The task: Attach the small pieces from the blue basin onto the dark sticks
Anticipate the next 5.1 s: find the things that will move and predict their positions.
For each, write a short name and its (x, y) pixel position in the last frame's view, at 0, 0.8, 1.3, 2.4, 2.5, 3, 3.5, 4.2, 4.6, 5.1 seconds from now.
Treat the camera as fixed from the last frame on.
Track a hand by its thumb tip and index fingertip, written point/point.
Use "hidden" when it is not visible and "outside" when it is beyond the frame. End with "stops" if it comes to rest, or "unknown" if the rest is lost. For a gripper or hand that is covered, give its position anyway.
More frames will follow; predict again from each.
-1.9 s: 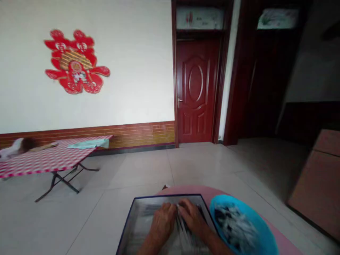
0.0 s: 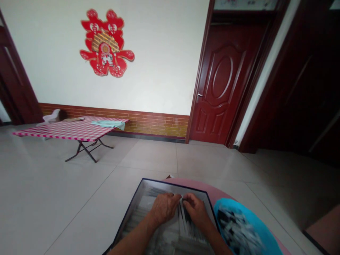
clear plastic pen tube: hidden hidden hidden hidden hidden hidden (167, 190) (183, 205) (186, 203) hidden
left hand: (178, 201)/(180, 199) (180, 201)/(178, 204) (179, 203)/(179, 204) (169, 196)/(172, 192) (168, 196)/(172, 190) (170, 194)/(174, 187) (161, 176)/(161, 175) (179, 202)/(179, 203) (183, 203)/(185, 203) (177, 206)/(179, 213)
right hand: (185, 200)/(183, 199) (215, 205)/(214, 198) (181, 201)/(180, 202) (190, 201)/(186, 203) (188, 202)/(185, 204) (182, 205)/(181, 208) (177, 201)/(175, 208) (187, 194)/(185, 196) (191, 193)/(186, 196) (217, 190)/(213, 189)

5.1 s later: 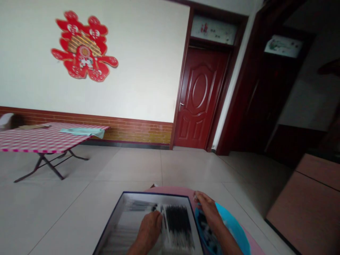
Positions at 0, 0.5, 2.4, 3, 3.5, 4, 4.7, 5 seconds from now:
right hand: (197, 193)/(195, 193) (207, 203)/(205, 200) (176, 207)/(171, 206) (175, 207)/(170, 207) (173, 204)/(171, 211) (175, 203)/(172, 213) (174, 207)/(170, 212) (173, 209)/(169, 210)

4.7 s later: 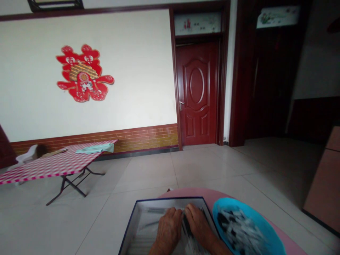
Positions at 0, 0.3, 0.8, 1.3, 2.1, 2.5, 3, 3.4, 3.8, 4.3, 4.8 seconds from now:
left hand: (179, 216)/(183, 218) (178, 217)/(181, 215) (178, 217)/(181, 215) (178, 217)/(180, 218) (178, 217)/(180, 218) (177, 218)/(180, 218) (177, 219)/(180, 219) (177, 217)/(178, 218) (170, 215)/(174, 206) stops
right hand: (188, 210)/(185, 216) (186, 212)/(183, 214) (186, 213)/(184, 216) (185, 214)/(183, 215) (185, 213)/(183, 217) (184, 213)/(184, 217) (183, 213)/(182, 216) (187, 212)/(186, 222) (191, 245)/(183, 246) (192, 249)/(186, 242) (192, 241)/(188, 236)

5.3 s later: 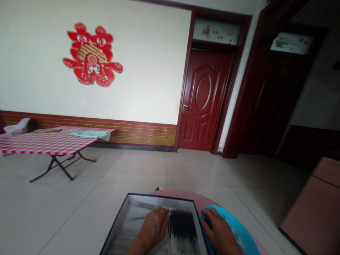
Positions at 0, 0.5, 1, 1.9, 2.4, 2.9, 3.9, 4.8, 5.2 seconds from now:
clear plastic pen tube: hidden hidden hidden (155, 205) (156, 216) (165, 198) hidden hidden hidden
left hand: (166, 217)/(168, 215) (168, 219)/(172, 217) (167, 217)/(167, 219) (156, 199)/(159, 195) (159, 198)/(162, 197) (157, 198)/(157, 199) (165, 219)/(166, 222) (180, 253)/outside outside
right hand: (203, 222)/(199, 215) (174, 214)/(173, 217) (174, 216)/(170, 212) (173, 214)/(172, 216) (156, 214)/(155, 213) (174, 200)/(172, 205) (191, 192)/(186, 193) (183, 210)/(179, 206) (178, 214)/(173, 214)

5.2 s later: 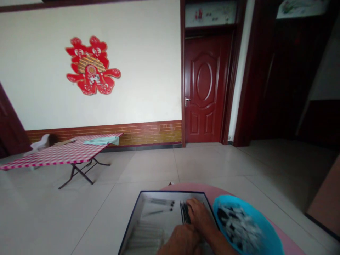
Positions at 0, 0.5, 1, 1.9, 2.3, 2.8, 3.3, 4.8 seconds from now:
left hand: (198, 248)/(199, 246) (159, 208)/(161, 210) (170, 207)/(174, 206) (180, 207)/(183, 209) stops
right hand: (191, 206)/(185, 207) (191, 208)/(186, 209) (186, 204)/(183, 207) (190, 200)/(188, 208) (190, 200)/(187, 202) (188, 199)/(189, 206) (189, 197)/(186, 200) (188, 201)/(189, 210)

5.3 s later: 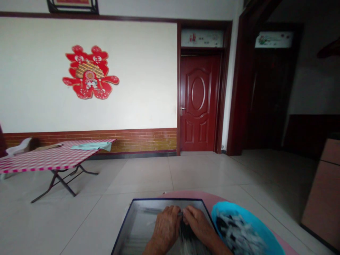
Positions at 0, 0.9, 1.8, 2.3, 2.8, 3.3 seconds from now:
clear plastic pen tube: hidden hidden (172, 207) (175, 206) (185, 202) (182, 206)
left hand: (177, 216)/(180, 215) (178, 217)/(182, 213) (173, 188)/(172, 188) (164, 188)/(163, 191) (173, 209)/(175, 205) (175, 208)/(171, 213)
right hand: (184, 209)/(186, 220) (187, 215)/(184, 214) (224, 215)/(219, 210) (180, 204)/(178, 211) (195, 194)/(193, 195) (189, 199)/(186, 200)

